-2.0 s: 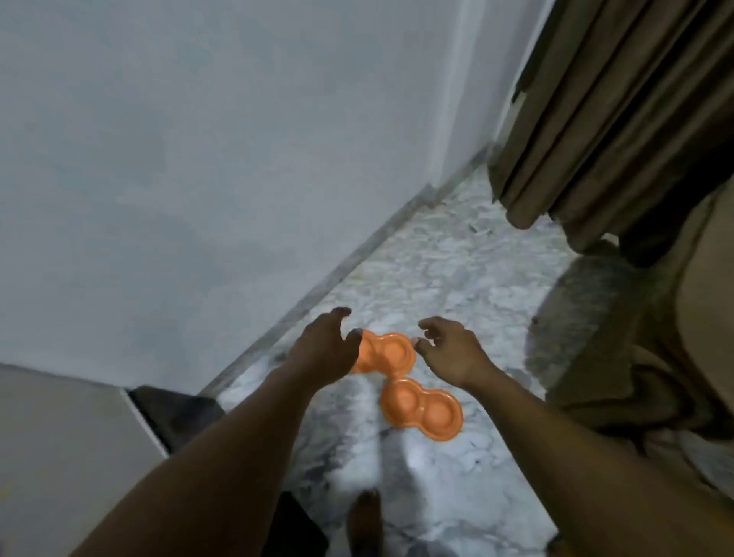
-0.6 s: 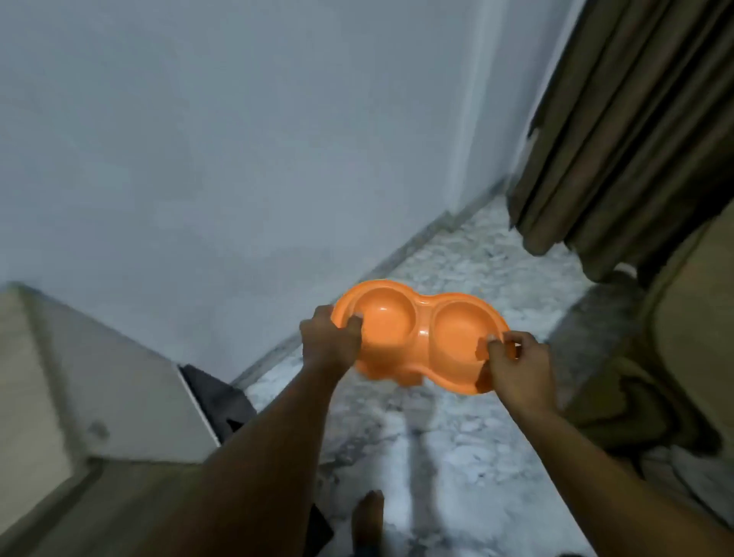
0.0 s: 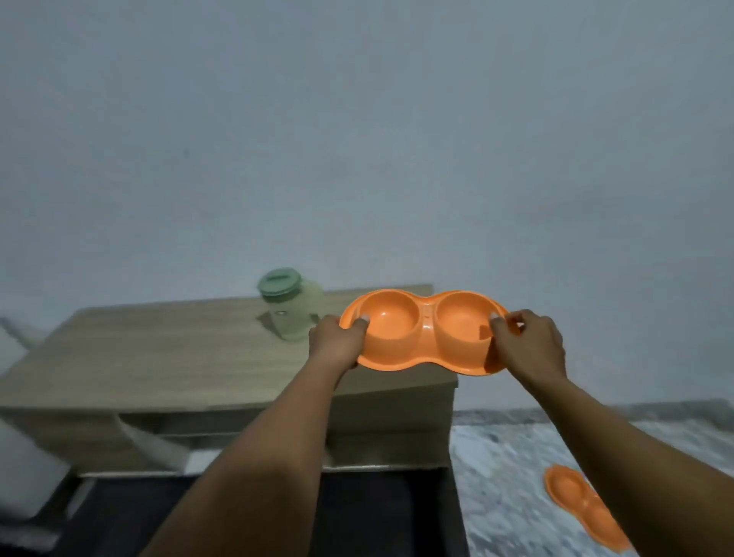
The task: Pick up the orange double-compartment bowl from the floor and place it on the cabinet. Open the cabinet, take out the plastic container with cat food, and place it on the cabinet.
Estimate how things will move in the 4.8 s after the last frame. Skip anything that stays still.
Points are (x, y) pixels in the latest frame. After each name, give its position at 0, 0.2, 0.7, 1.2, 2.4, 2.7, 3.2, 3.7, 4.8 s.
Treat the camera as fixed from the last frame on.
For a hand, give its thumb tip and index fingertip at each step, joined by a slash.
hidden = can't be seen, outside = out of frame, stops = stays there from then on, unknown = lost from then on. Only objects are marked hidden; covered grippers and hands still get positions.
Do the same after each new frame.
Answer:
orange double-compartment bowl: (427, 331) (286, 346) (211, 353) (215, 350) (219, 345) stops
wooden cabinet door: (390, 423) (390, 423) (390, 423) (390, 423) (390, 423) (390, 423) (374, 442) (422, 466) (523, 444)
left hand: (362, 313)/(352, 328) (220, 340)/(215, 354) (155, 349)/(146, 356) (172, 352)/(156, 352) (331, 458)/(330, 413) (328, 461)/(328, 423) (324, 446)/(317, 436) (394, 556)/(398, 509) (514, 453)/(539, 405)
right hand: (494, 313)/(505, 317) (338, 324)/(357, 329) (248, 338)/(265, 342) (243, 331)/(263, 343) (364, 446)/(368, 408) (364, 445)/(369, 420) (369, 421)/(384, 414) (408, 469)/(412, 458) (563, 465)/(583, 418)

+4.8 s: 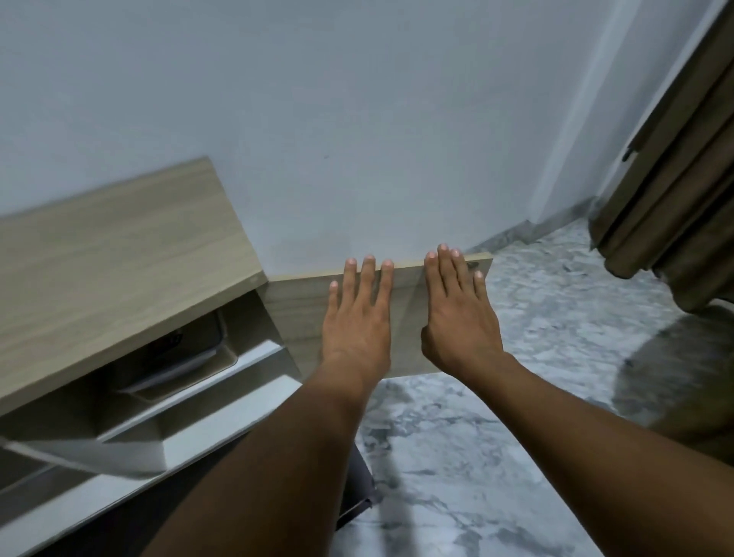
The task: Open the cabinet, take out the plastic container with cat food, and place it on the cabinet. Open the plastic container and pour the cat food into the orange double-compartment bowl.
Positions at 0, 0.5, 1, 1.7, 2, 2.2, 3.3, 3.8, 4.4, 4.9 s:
wooden cabinet door: (384, 319) (363, 334) (363, 334) (363, 334) (363, 334) (363, 334) hidden hidden hidden hidden
clear plastic cat food container: (174, 368) (174, 368) (176, 380) outside hidden hidden outside outside outside outside
clear container lid with blue trim: (170, 350) (170, 350) (175, 365) outside hidden hidden outside outside outside outside
left hand: (373, 334)/(384, 255) (212, 433)/(201, 383) (136, 374)/(139, 393) outside unknown
right hand: (432, 320)/(439, 250) (266, 400)/(271, 372) (217, 347)/(222, 352) (7, 513)/(41, 472) outside unknown

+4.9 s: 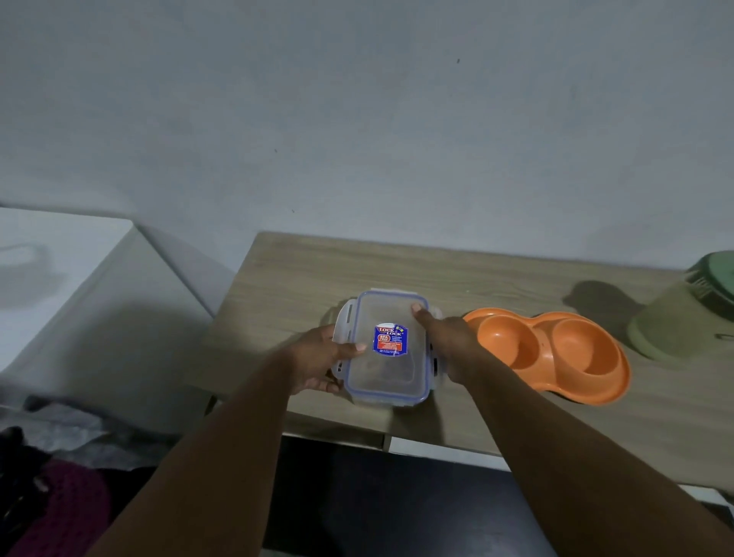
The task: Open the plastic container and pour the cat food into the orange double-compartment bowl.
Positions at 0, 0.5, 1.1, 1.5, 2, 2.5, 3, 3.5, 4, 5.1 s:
clear plastic cat food container: (390, 356) (390, 351) (391, 372) (391, 372) (391, 372) (391, 372) (391, 372) (391, 372) (407, 361) (631, 328)
clear container lid with blue trim: (390, 343) (393, 331) (391, 357) (393, 351) (397, 336) (298, 255) (289, 348) stops
left hand: (368, 349)/(361, 339) (359, 331)/(352, 332) (348, 359)/(350, 359) (350, 349)/(354, 348) (352, 327)/(355, 331) (234, 274)/(249, 277) (247, 351)/(245, 357) (286, 327)/(277, 319) (377, 348)/(380, 357) (469, 358)/(464, 362)
right hand: (415, 304)/(422, 330) (421, 288)/(448, 292) (420, 322)/(441, 311) (421, 314)/(428, 315) (425, 299)/(440, 289) (362, 274)/(345, 285) (328, 328)/(329, 329) (353, 295)/(364, 290) (431, 330)/(431, 313) (677, 321)/(674, 303)

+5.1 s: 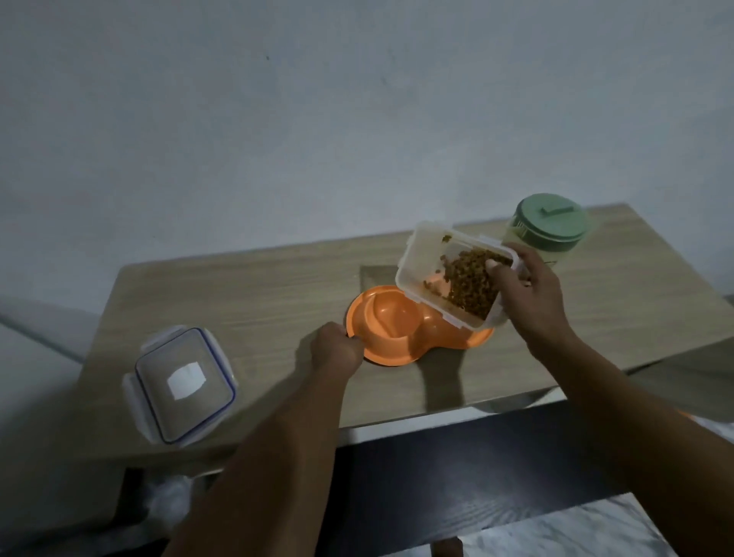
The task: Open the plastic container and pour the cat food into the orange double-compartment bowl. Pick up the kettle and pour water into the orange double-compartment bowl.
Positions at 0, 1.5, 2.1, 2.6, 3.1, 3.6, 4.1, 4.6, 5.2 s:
clear plastic cat food container: (456, 277) (413, 284) (425, 281) (412, 280) (274, 329) (275, 337) stops
green lidded plastic pitcher: (546, 233) (546, 233) (546, 233) (546, 233) (546, 233) (546, 233) (546, 233) (540, 238) (530, 226)
left hand: (360, 339)/(358, 344) (349, 339)/(346, 337) (350, 339)/(347, 338) (324, 294)/(335, 320) (241, 332)/(237, 329) (245, 324)/(230, 321) (445, 330)/(418, 284) (458, 336)/(430, 284) (449, 340)/(428, 284)
right hand: (494, 262)/(494, 247) (423, 263)/(434, 233) (439, 255)/(448, 232) (448, 288)/(444, 280) (310, 337)/(318, 343) (320, 315)/(331, 339) (522, 265)/(513, 290) (587, 206)/(557, 217) (553, 190)/(532, 200)

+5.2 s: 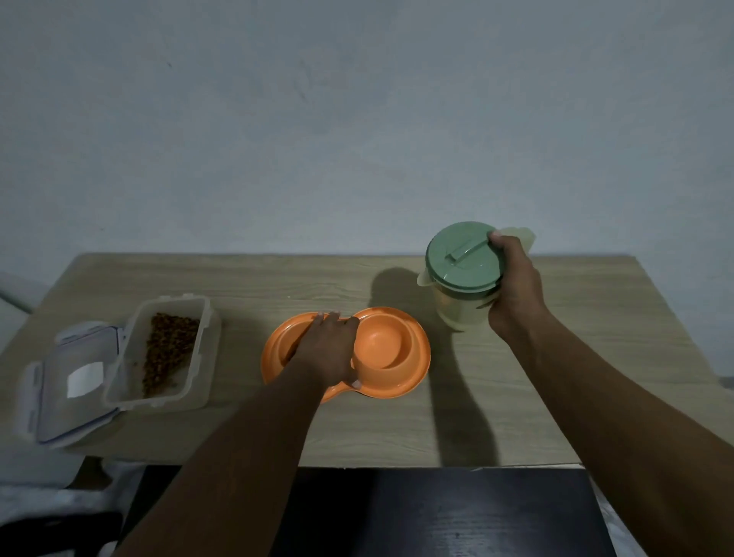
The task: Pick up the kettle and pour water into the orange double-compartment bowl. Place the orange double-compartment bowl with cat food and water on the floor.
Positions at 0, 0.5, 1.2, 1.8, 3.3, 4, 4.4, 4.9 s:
orange double-compartment bowl: (349, 354) (349, 354) (349, 354) (349, 354) (349, 354) (351, 361) (360, 370) (485, 466)
green lidded plastic pitcher: (466, 273) (430, 290) (437, 281) (446, 255) (477, 286) stops
left hand: (361, 386)/(357, 318) (361, 390)/(360, 322) (361, 391)/(359, 325) (361, 391)/(359, 326) (368, 395)/(364, 318) (263, 374)/(256, 376) (251, 384)/(247, 386) (323, 450)/(319, 443)
right hand: (486, 237)/(474, 243) (427, 263)/(435, 265) (408, 272)/(421, 256) (419, 245)/(431, 228) (531, 304)/(507, 314) (430, 349)/(436, 365) (462, 369)/(472, 390) outside

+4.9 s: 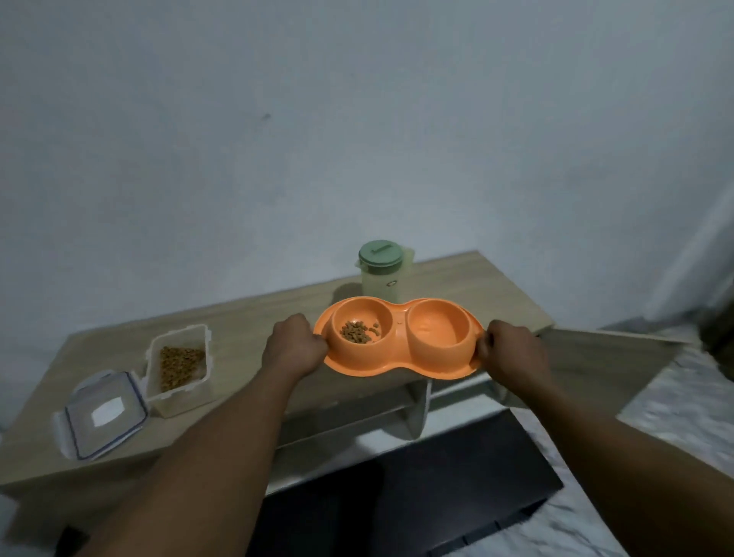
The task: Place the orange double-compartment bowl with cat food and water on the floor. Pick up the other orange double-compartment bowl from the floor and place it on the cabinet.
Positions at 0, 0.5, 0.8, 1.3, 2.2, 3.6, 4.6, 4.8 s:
orange double-compartment bowl: (399, 336) (621, 355) outside outside outside (645, 411) stops
left hand: (313, 338)/(310, 338) (512, 329)/(510, 328) (650, 326)/(645, 327) outside outside (608, 394)/(607, 393) (555, 404)/(552, 400) (564, 397)/(561, 393)
right hand: (485, 333)/(493, 351) outside outside outside outside (684, 430)/(684, 437) (618, 430)/(617, 432) (631, 423)/(631, 426)

